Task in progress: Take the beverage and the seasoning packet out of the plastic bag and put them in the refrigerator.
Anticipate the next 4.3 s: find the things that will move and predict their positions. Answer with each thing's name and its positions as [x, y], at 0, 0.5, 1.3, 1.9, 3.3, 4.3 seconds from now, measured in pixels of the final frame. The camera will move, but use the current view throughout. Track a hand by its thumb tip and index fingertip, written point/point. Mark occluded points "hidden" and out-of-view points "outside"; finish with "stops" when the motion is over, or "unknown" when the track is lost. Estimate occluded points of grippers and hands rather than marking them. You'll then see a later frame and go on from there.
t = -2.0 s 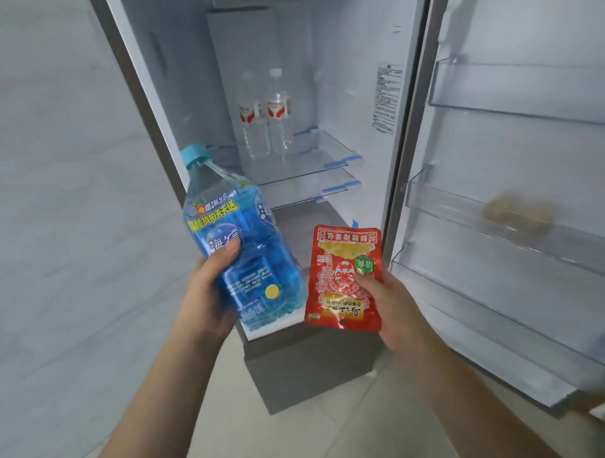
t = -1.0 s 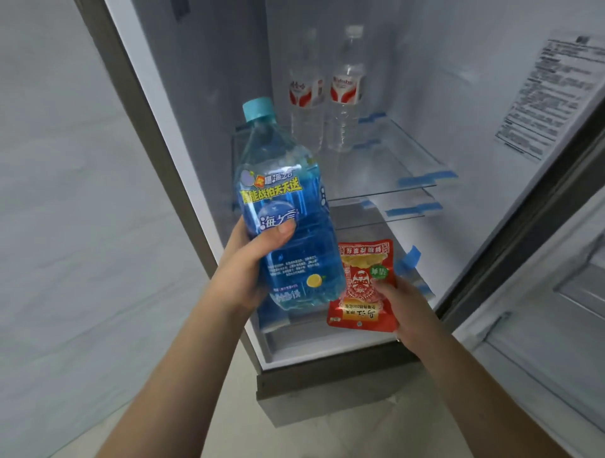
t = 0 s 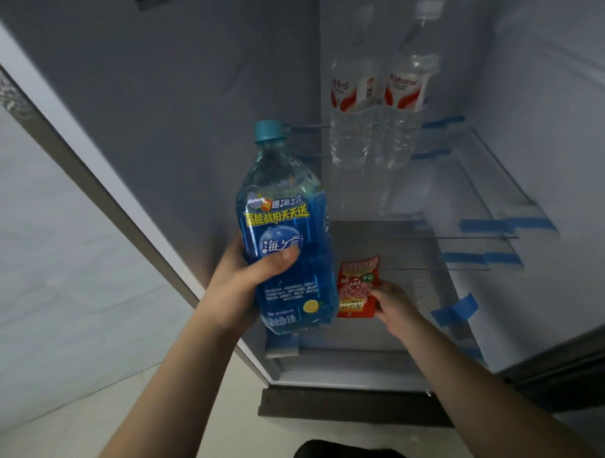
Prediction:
blue beverage bottle: [286, 236] [282, 265] [384, 254] [403, 157] [385, 135] [383, 118]
left hand: [304, 254]/[301, 224] [298, 271]/[296, 238] [395, 284]/[370, 218] [396, 228]/[373, 139] [367, 189]/[350, 147] [362, 177]/[347, 138]
right hand: [365, 287]/[362, 285] [374, 292]/[369, 280] [375, 314]/[400, 239] [395, 211]/[419, 153] [383, 191]/[405, 148] [387, 178]/[400, 148]

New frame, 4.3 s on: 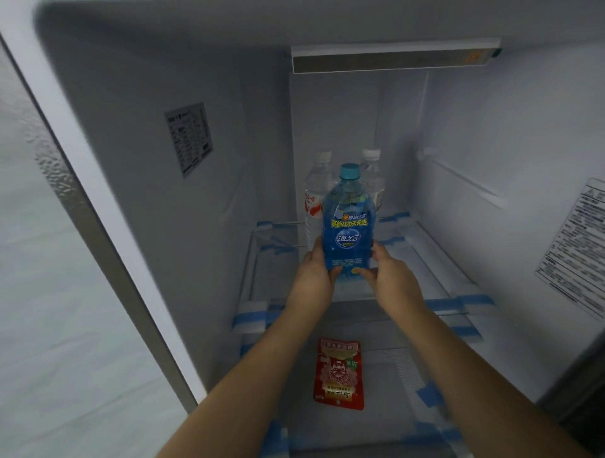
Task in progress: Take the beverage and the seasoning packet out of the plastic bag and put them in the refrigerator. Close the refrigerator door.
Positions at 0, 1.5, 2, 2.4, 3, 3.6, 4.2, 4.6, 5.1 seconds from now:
blue beverage bottle: [349, 225] [350, 248] stops
left hand: [337, 267]/[322, 237] outside outside outside outside outside unknown
right hand: [358, 267]/[365, 243] outside outside outside outside unknown

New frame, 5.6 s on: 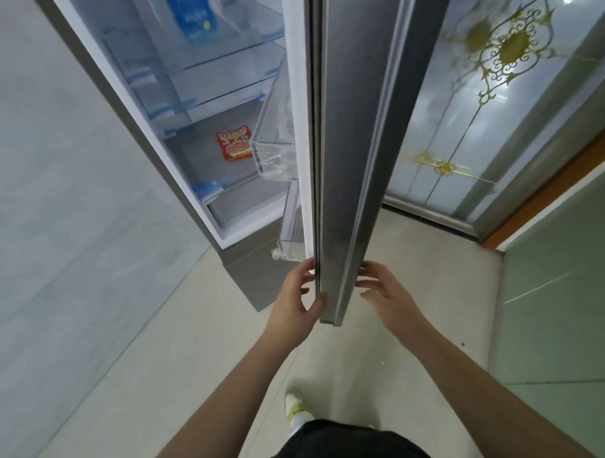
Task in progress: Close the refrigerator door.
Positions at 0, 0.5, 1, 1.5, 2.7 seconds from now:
gray refrigerator door: [345, 132] [262, 113] [250, 104] [231, 88] [227, 55]
left hand: [324, 293]/[315, 258] [268, 275]/[237, 239] [224, 239]/[202, 227] [214, 232]/[202, 230] [203, 208]/[178, 166]
right hand: [370, 295]/[359, 268] [296, 270]/[282, 250] [256, 230]/[244, 216] [253, 216]/[240, 209] [255, 181]/[237, 152]

